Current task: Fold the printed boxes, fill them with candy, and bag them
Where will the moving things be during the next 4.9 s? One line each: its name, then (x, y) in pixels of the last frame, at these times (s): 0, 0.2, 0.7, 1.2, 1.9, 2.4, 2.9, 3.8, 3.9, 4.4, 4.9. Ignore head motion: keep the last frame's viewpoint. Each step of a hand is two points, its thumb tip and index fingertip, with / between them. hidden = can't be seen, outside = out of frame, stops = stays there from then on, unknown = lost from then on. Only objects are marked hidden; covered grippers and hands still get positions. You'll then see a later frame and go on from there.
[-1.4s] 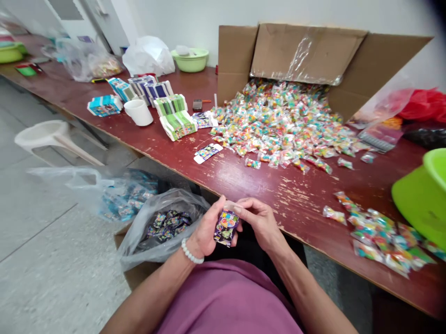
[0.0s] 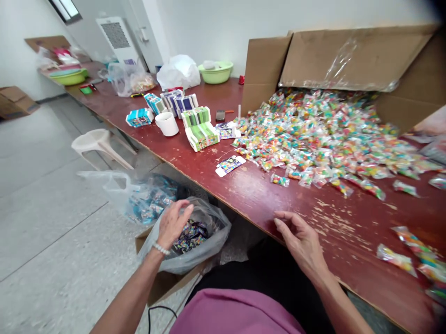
purple printed candy box: (230, 165) (230, 165) (233, 162) (240, 172) (272, 237) (269, 228) (275, 226) (273, 228) (275, 227) (277, 241) (267, 249)
left hand: (193, 204)/(193, 203) (221, 174)/(215, 167) (230, 170)/(223, 162) (245, 177)/(236, 173) (287, 280)/(281, 261) (290, 265)/(286, 247) (302, 264)/(296, 241) (301, 251)/(291, 240) (297, 249)/(287, 236) (276, 236)/(272, 217) (273, 228)/(262, 212)
right hand: (277, 221)/(275, 217) (277, 221)/(275, 218) (280, 221)/(276, 218) (280, 215)/(278, 211) (270, 238)/(269, 215) (259, 240)/(265, 212) (260, 233)/(267, 215) (285, 223)/(271, 213) (287, 223)/(276, 210) (286, 225)/(282, 219) (280, 228)/(276, 230)

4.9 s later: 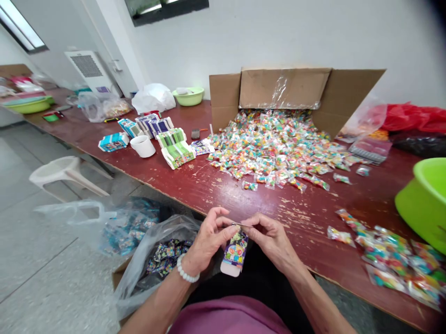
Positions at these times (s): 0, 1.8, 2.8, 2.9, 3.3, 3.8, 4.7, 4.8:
purple printed candy box: (236, 249) (217, 252) (226, 196) (225, 198) (227, 213) (231, 217) (227, 227) (228, 227)
clear-wrapped colorful candy: (249, 186) (249, 186) (245, 191) (243, 195) (241, 202) (237, 212) hidden hidden
left hand: (238, 228)/(231, 218) (215, 226)/(223, 217) (227, 207)/(226, 195) (229, 210)/(227, 200) (239, 224)/(235, 215) (244, 229)/(241, 220) (228, 206)/(238, 213) (231, 209)/(239, 212)
right hand: (244, 228)/(244, 231) (215, 232)/(218, 231) (248, 190)/(248, 191) (245, 193)/(245, 193) (243, 200)/(246, 196) (241, 211)/(236, 209) (242, 209)/(242, 204) (237, 213)/(236, 208)

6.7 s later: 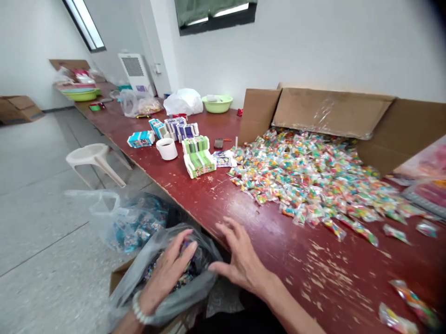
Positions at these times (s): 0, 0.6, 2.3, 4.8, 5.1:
stack of flat purple printed boxes: (224, 159) (227, 158) (220, 203) (232, 208) (232, 208)
white paper band: hidden (237, 142) (228, 159) hidden hidden
purple printed candy box: hidden hidden hidden (229, 201) (259, 269)
left hand: (193, 242)/(194, 229) (227, 156)/(227, 151) (221, 201)/(222, 186) (233, 191)/(227, 194) (269, 268)/(270, 263)
right hand: (215, 258)/(221, 222) (253, 214)/(249, 208) (238, 175)/(232, 170) (338, 302)/(327, 276) (275, 254)/(268, 250)

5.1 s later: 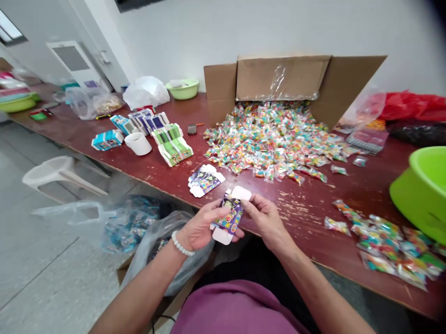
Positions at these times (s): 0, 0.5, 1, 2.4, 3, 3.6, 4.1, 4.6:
purple printed candy box: (229, 214) (241, 223) (245, 230) (242, 247) (241, 246) (239, 248) (241, 248) (222, 280)
left hand: (235, 210)/(239, 210) (260, 250)/(255, 242) (253, 233)/(246, 224) (239, 217)/(257, 227) (241, 219)/(253, 243) (239, 221)/(252, 222) (241, 224)/(247, 221) (224, 289)/(228, 273)
right hand: (238, 199)/(236, 201) (237, 232)/(236, 214) (250, 219)/(245, 208) (249, 229)/(247, 229) (247, 225)/(249, 230) (243, 227)/(247, 233) (247, 223)/(243, 225) unknown

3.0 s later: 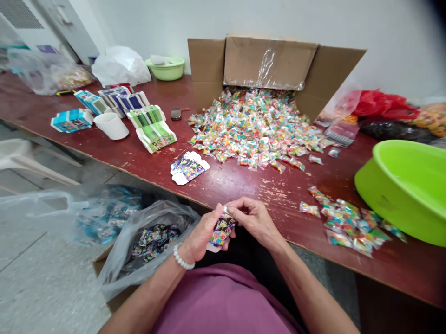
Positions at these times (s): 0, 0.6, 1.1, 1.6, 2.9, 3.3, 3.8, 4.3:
purple printed candy box: (221, 231) (219, 233) (221, 233) (202, 264) (212, 213) (222, 223) stops
clear-wrapped colorful candy: (296, 164) (296, 164) (296, 164) hidden (239, 204) (233, 210) (231, 212) (233, 216)
left hand: (222, 205)/(233, 228) (220, 208)/(233, 209) (222, 210)/(228, 208) (203, 272)/(208, 258) (223, 210)/(221, 203) (235, 229)/(234, 215) stops

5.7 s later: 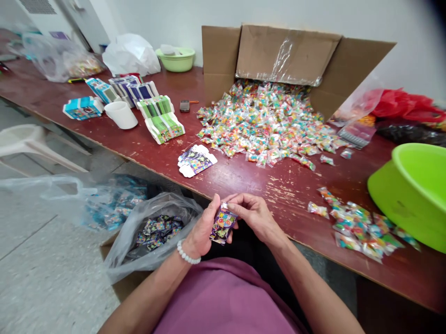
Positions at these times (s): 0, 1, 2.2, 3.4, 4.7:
purple printed candy box: hidden hidden (204, 163) (236, 205) (224, 220)
left hand: (219, 196)/(238, 203) (179, 190)/(175, 179) (205, 165)/(195, 166) (249, 216)/(242, 212) (222, 191)/(241, 202)
right hand: (228, 206)/(229, 212) (242, 196)/(240, 197) (242, 191)/(240, 190) (244, 198)/(236, 193) (233, 202)/(231, 205)

